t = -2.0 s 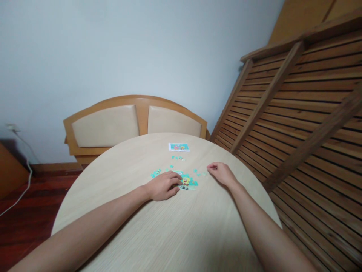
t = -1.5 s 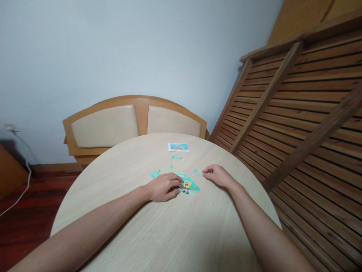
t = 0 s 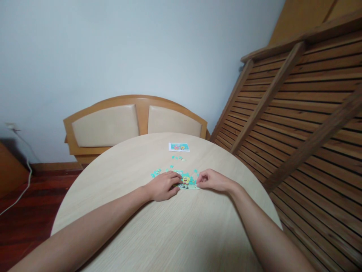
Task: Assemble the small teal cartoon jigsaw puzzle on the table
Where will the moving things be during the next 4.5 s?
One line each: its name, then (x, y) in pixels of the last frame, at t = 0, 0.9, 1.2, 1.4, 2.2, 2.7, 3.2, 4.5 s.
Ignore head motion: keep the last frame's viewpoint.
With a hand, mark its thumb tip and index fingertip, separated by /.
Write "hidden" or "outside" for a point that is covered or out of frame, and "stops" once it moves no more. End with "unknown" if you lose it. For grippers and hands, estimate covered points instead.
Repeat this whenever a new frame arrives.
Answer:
partly assembled teal cartoon puzzle: (184, 180) (184, 181) (184, 181) (184, 181) (182, 186) stops
small teal jigsaw piece: hidden hidden hidden (162, 169) (165, 171) (177, 176) (187, 174) (186, 177)
left hand: (179, 189)/(185, 185) (179, 190)/(185, 186) (176, 181)/(180, 179) (161, 168)/(162, 167) (165, 170)/(165, 171) (180, 176)/(177, 177) (177, 190)/(181, 189) (177, 191)/(182, 189)
right hand: (197, 187)/(198, 187) (198, 187)/(196, 186) (196, 184)/(194, 183) (196, 182)/(192, 180) (190, 188)/(188, 183) (178, 181)/(174, 173) (188, 174)/(185, 172) (187, 177)/(186, 176)

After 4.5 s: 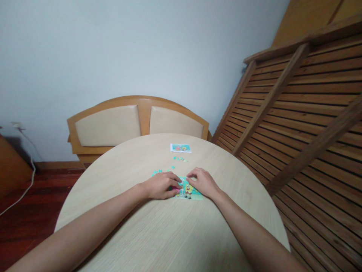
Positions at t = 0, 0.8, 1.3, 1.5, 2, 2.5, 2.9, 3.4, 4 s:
small teal jigsaw piece: hidden (163, 178) (163, 178) (163, 178) (169, 182) stops
left hand: (178, 193)/(183, 190) (156, 175)/(158, 171) (162, 179)/(163, 177) (163, 179)/(164, 178) (169, 184)/(168, 183) (171, 178)/(174, 182) (174, 181)/(172, 184) (173, 180)/(172, 182) (171, 182)/(171, 183)

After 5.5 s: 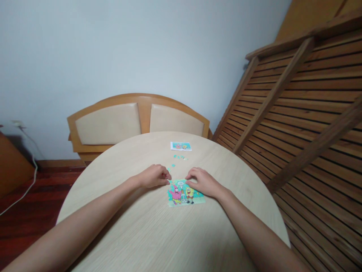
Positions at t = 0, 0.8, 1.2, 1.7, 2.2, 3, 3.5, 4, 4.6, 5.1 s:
small teal jigsaw piece: hidden hidden (169, 170) (169, 170) (170, 171) (171, 170) (172, 172) (173, 175) (175, 179) (174, 179)
left hand: (170, 183)/(170, 182) (168, 183)/(167, 182) (155, 165)/(155, 166) (159, 174)/(159, 172) (170, 173)/(170, 172) (169, 170)/(171, 171) (170, 171)/(171, 174) (172, 172)/(173, 174) (174, 179)/(175, 180) (175, 179)/(176, 181)

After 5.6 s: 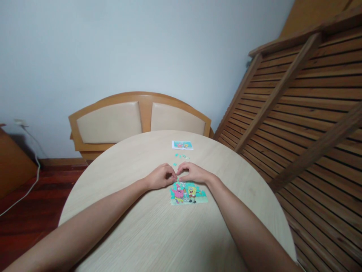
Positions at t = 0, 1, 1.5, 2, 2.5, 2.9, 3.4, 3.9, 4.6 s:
small teal jigsaw piece: hidden hidden hidden hidden hidden hidden hidden (182, 161) (173, 169)
left hand: (176, 181)/(177, 181) (173, 183)/(169, 181) (174, 183)/(172, 181) (174, 183)/(171, 183) (171, 182)/(171, 184) (171, 182)/(172, 184) (172, 182)/(173, 184) (175, 182)/(176, 182) (173, 169)/(173, 169)
right hand: (179, 182)/(177, 176) (177, 185)/(175, 179) (177, 185)/(175, 180) (177, 184)/(177, 180) (176, 184)/(176, 180) (177, 184)/(177, 180) (181, 169)/(178, 167) (181, 165)/(181, 159) (174, 169)/(175, 168)

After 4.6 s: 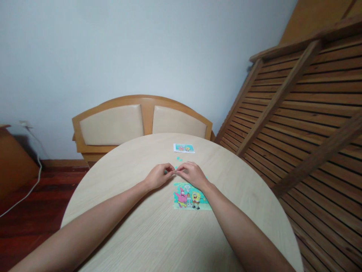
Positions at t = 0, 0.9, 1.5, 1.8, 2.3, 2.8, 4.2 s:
small teal jigsaw piece: (175, 172) (176, 175) (172, 183) stops
small teal jigsaw piece: hidden hidden hidden hidden hidden (182, 160) (196, 175)
left hand: (175, 172)/(175, 173) (176, 178)/(175, 175) (174, 183)/(173, 182) (173, 182)/(174, 184) (172, 182)/(173, 184) (171, 182)/(173, 182) (179, 197)/(183, 184)
right hand: (176, 172)/(178, 172) (178, 175)/(177, 173) (177, 187)/(175, 176) (177, 188)/(175, 176) (177, 187)/(175, 176) (189, 167)/(186, 162) (197, 178)/(194, 176)

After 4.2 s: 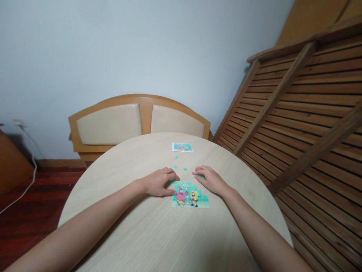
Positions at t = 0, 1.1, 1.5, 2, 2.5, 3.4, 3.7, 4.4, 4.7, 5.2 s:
small teal jigsaw piece: (194, 174) (196, 180) (198, 182) (198, 182) (198, 182) (198, 182) hidden hidden hidden hidden
small teal jigsaw piece: hidden (160, 176) (160, 176) (160, 176) (161, 177) (172, 178) (183, 180) (197, 175) (196, 177) (196, 181)
left hand: (177, 195)/(181, 182) (184, 203)/(191, 190) (180, 190)/(186, 181) (155, 176)/(157, 172) (160, 178)/(161, 174) (172, 178)/(173, 181) (184, 179)/(180, 180) (186, 204)/(193, 195) stops
right hand: (195, 176)/(191, 175) (197, 182)/(199, 180) (204, 176)/(202, 175) (204, 177)/(203, 175) (205, 176)/(204, 174) (199, 174)/(199, 175) (183, 179)/(184, 180) (195, 173)/(197, 176) (195, 178)/(198, 180) (195, 180)/(194, 181)

